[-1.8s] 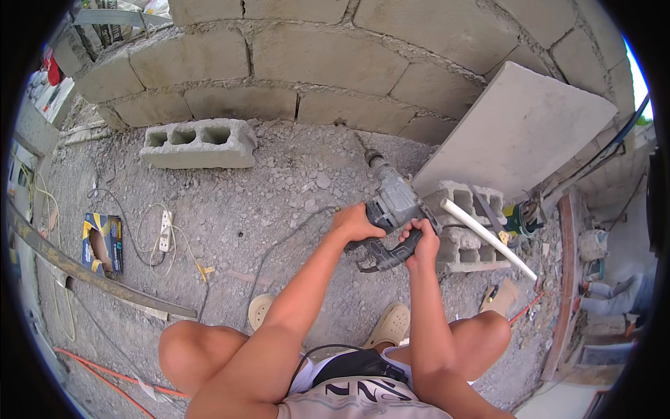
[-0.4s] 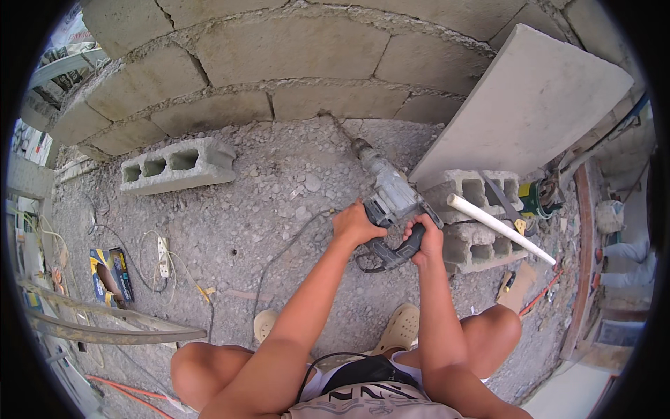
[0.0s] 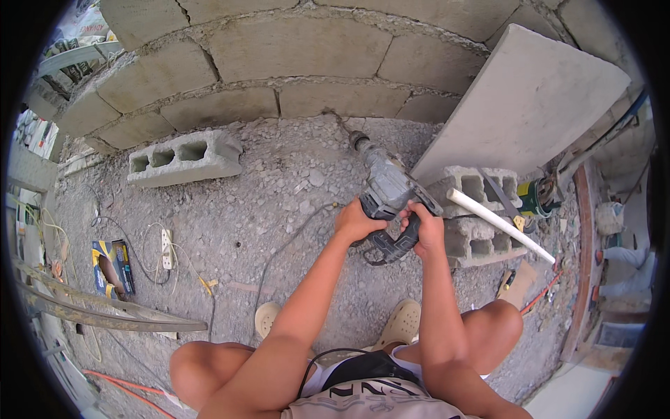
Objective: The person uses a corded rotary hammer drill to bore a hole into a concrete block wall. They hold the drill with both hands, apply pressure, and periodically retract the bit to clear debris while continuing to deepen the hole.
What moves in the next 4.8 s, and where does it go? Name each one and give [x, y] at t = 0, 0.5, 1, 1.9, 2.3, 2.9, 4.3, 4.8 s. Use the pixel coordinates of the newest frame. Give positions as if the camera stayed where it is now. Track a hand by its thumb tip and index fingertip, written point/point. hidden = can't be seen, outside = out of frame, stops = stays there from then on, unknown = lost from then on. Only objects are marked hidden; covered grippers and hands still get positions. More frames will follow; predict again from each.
gray corded rotary hammer drill: [388, 186] [370, 203] [351, 195] [295, 172] [290, 154] [381, 195] [378, 164] [365, 169]
left hand: [385, 225]/[364, 201] [381, 240]/[371, 221] [359, 230]/[352, 211] [313, 190]/[321, 180] [306, 180]/[313, 170] [392, 231]/[382, 208] [397, 208]/[385, 189] [379, 221]/[373, 206]
right hand: [411, 201]/[410, 204] [389, 230]/[387, 228] [353, 227]/[360, 224] [245, 196]/[251, 189] [242, 177]/[260, 171] [388, 241]/[395, 229] [381, 197]/[391, 186] [377, 204]/[389, 194]

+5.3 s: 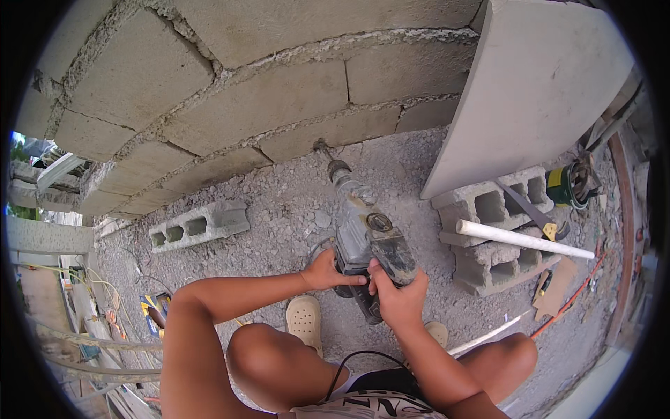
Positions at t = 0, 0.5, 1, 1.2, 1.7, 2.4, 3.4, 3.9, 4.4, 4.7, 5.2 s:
gray corded rotary hammer drill: [365, 230] [354, 234] [363, 275] [359, 277] [354, 274] [358, 264] [333, 247] [329, 228] [354, 267] [347, 259] [333, 245]
left hand: [362, 284]/[362, 255] [354, 279]/[358, 250] [350, 319]/[352, 268] [345, 324]/[345, 267] [345, 321]/[353, 280] [348, 307]/[355, 268] [346, 299]/[356, 260] [355, 284]/[362, 260] [350, 316]/[365, 279] [342, 306]/[361, 276] [329, 299]/[356, 262]
right hand: [374, 263]/[375, 266] [354, 266]/[357, 267] [359, 332]/[363, 324] [358, 339]/[363, 328] [352, 334]/[355, 327] [357, 312]/[359, 310] [314, 302]/[326, 290] [306, 283]/[324, 268] [338, 332]/[350, 322] [323, 318]/[333, 309] [301, 296]/[312, 284]

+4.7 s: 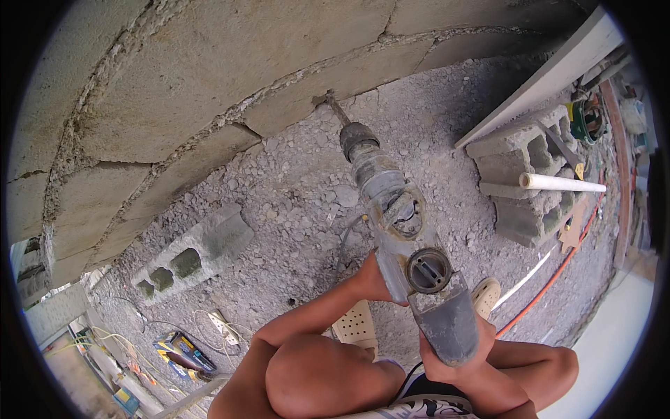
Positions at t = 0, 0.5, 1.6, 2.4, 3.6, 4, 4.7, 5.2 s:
gray corded rotary hammer drill: [412, 247] [399, 238] [437, 227] [454, 172] [433, 223] [442, 218] [455, 263] [443, 257]
left hand: [414, 303]/[422, 258] [406, 305]/[420, 247] [440, 285]/[429, 240] [468, 232]/[458, 207] [426, 283]/[380, 247] [433, 274]/[387, 242] [439, 315]/[412, 258] [428, 314]/[409, 251]
right hand: [422, 339]/[433, 326] [400, 333]/[411, 313] [474, 307]/[470, 296] [512, 187]/[503, 186] [472, 246]/[464, 251] [483, 236]/[475, 243] [489, 327]/[488, 313] [475, 319]/[471, 308]

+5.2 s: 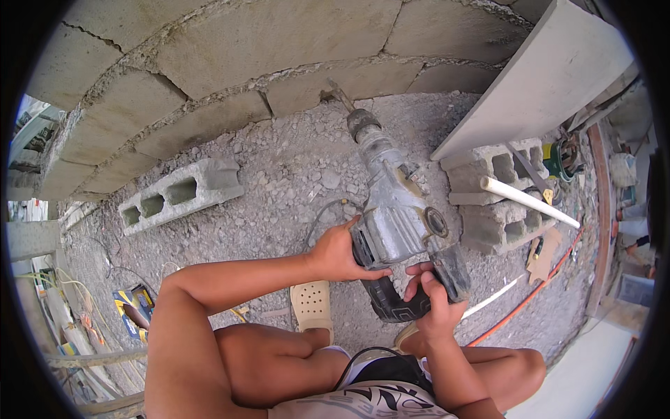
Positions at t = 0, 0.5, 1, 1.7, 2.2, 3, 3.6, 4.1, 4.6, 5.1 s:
gray corded rotary hammer drill: [402, 217] [395, 212] [398, 206] [404, 216] [396, 224] [390, 214] [392, 210] [390, 243] [391, 238] [398, 240]
left hand: [385, 276]/[375, 217] [383, 274]/[380, 215] [386, 269]/[383, 223] [390, 272]/[387, 220] [381, 278]/[383, 226] [386, 272]/[384, 223] [386, 269]/[385, 222] [379, 298]/[384, 252] [376, 291]/[381, 243] [385, 273]/[383, 230]
right hand: [428, 273]/[424, 264] [413, 273]/[412, 270] [423, 263]/[419, 258] [424, 279]/[422, 270] [404, 288]/[403, 285] [400, 279]/[406, 276] [401, 278]/[400, 275] [395, 322]/[396, 318] [394, 314]/[393, 311] [410, 299]/[406, 303]

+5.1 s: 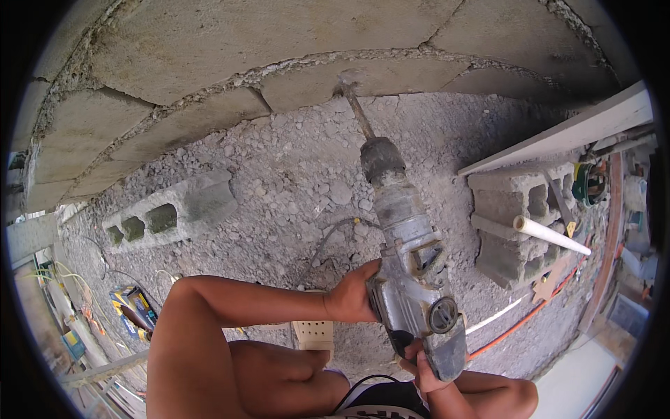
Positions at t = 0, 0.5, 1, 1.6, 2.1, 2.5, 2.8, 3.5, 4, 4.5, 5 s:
gray corded rotary hammer drill: [415, 283] [419, 271] [434, 267] [428, 291] [369, 302] [360, 297] [359, 283] [427, 291] [444, 259] [518, 213] [515, 205]
left hand: [396, 318]/[399, 269] [404, 314]/[411, 266] [420, 326]/[418, 269] [409, 341]/[417, 286] [375, 313]/[401, 275] [355, 285]/[396, 265] [360, 304]/[396, 276] [410, 340]/[418, 291] [427, 321]/[425, 265] [503, 289]/[480, 225] [504, 273]/[474, 214]
right hand: [418, 350]/[414, 350] [424, 342]/[422, 345] [444, 352]/[442, 349] [424, 380]/[434, 364] [351, 374]/[351, 363] [348, 370]/[353, 357] [348, 376]/[356, 360] [423, 376]/[425, 370] [455, 347]/[457, 335] [572, 258]/[567, 250] [565, 237]/[560, 234]

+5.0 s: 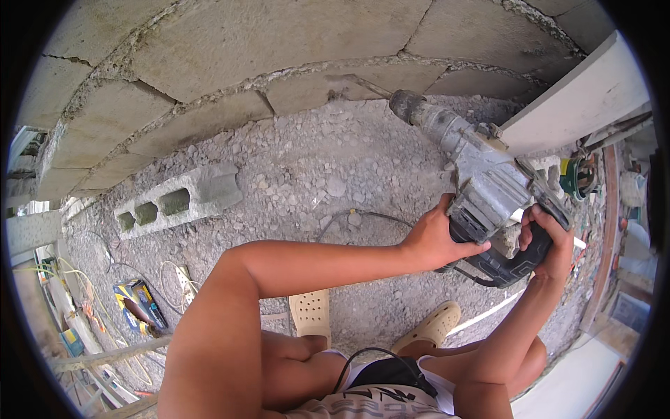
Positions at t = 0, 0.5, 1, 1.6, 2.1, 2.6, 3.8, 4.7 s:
gray corded rotary hammer drill: [489, 184] [441, 233] [430, 243] [400, 243] [375, 244] [367, 240] [407, 257] [394, 234]
left hand: [484, 248]/[454, 198] [426, 295]/[423, 251] [415, 310]/[414, 265] [372, 298]/[365, 244] [341, 293]/[334, 242] [336, 290]/[325, 240] [379, 311]/[359, 257] [369, 284]/[348, 239]
right hand: [539, 208]/[535, 207] [469, 308]/[470, 295] [455, 328]/[454, 314] [425, 308]/[422, 298] [390, 290]/[381, 292] [377, 293]/[376, 294] [428, 321]/[426, 310] [418, 271]/[410, 279]

